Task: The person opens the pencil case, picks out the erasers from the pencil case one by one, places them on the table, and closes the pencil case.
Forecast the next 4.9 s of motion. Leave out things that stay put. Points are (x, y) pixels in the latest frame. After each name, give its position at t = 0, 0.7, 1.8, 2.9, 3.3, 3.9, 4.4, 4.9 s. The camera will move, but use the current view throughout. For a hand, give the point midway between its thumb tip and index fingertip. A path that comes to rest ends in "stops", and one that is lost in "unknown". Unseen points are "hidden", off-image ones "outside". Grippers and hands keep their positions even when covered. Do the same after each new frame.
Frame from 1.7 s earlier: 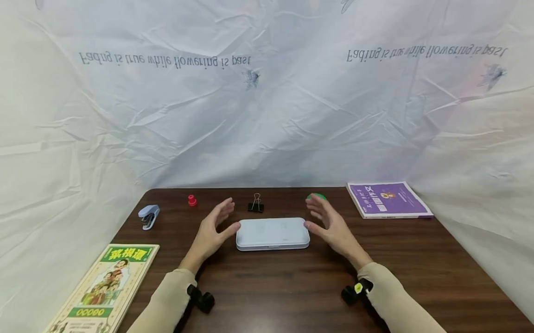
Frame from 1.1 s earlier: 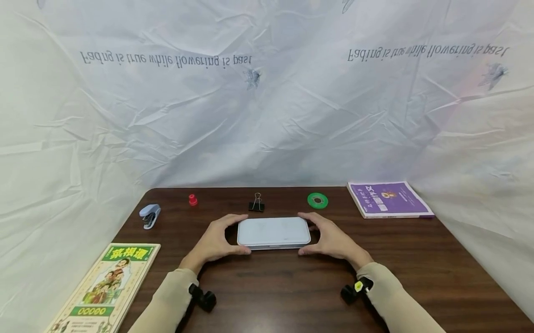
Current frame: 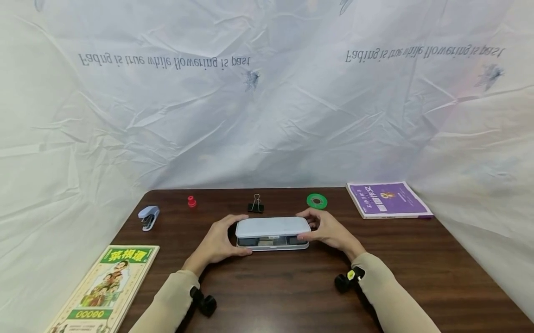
salmon pink eraser: hidden (299, 225) (299, 225) hidden hidden (295, 225) (306, 214) (344, 211)
right hand: (299, 228) (305, 208) (310, 206) (295, 225) (292, 228) (295, 228) (306, 216) (346, 213)

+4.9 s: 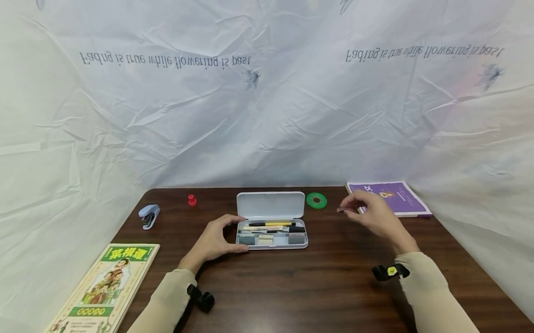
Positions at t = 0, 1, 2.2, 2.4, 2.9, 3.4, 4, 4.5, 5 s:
salmon pink eraser: (344, 210) (350, 228) stops
black eraser: (296, 229) (296, 229) (296, 229) (296, 229) (295, 228) (309, 209) (348, 216) (355, 240) (356, 245)
right hand: (345, 212) (349, 232) (300, 218) (296, 227) (296, 228) (311, 211) (353, 219) (359, 243) (357, 248)

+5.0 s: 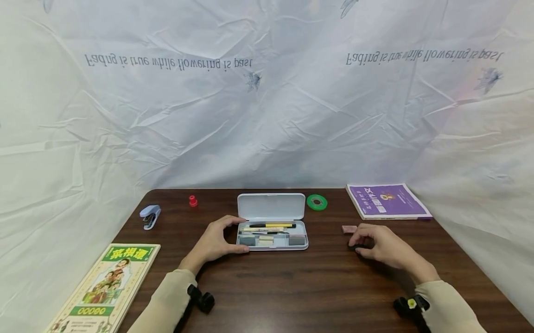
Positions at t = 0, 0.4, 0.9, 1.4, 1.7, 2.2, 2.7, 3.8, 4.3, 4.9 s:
gray eraser: (297, 240) (297, 240) (297, 240) (297, 240) (297, 240) (295, 240) (295, 239) (328, 219) (324, 231) (323, 231)
right hand: (357, 250) (344, 227) (311, 218) (299, 235) (298, 243) (297, 244) (298, 245) (330, 222) (327, 235) (323, 222)

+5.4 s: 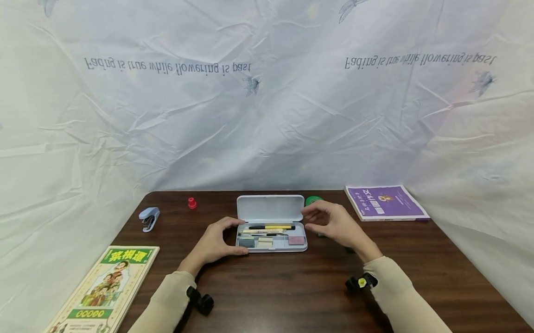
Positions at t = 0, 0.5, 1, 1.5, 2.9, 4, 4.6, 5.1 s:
light pink eraser: (296, 240) (296, 240) (297, 245) (301, 235) (334, 251) stops
right hand: (306, 222) (298, 243) (297, 248) (302, 239) (333, 256) (289, 209) (269, 238) (266, 247)

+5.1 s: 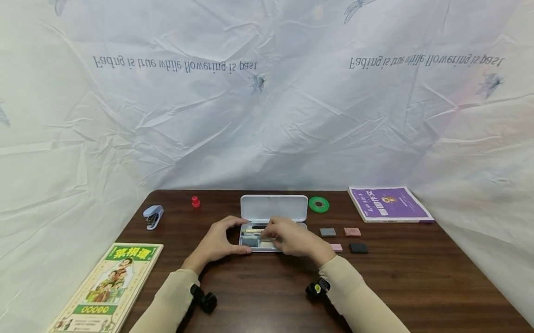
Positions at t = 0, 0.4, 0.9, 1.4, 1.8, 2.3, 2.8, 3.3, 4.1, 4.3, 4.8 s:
white eraser: (267, 240) (268, 239) (272, 236) (291, 218) (329, 212) (357, 226) (363, 258) (364, 267) stops
right hand: (267, 242) (266, 244) (271, 240) (290, 221) (330, 216) (358, 231) (364, 263) (363, 272) (342, 232) (328, 225) (290, 210)

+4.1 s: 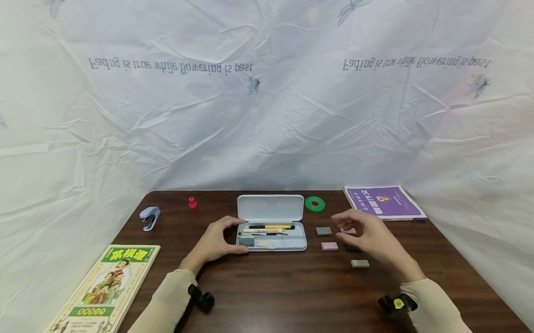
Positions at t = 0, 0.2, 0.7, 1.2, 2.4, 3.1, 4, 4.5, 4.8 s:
white eraser: (264, 243) (264, 243) (264, 243) (264, 243) (263, 243) (268, 232) (349, 234) (364, 271) (366, 283)
right hand: (337, 230) (324, 224) (286, 209) (265, 229) (260, 247) (267, 235) (348, 238) (364, 278) (365, 289)

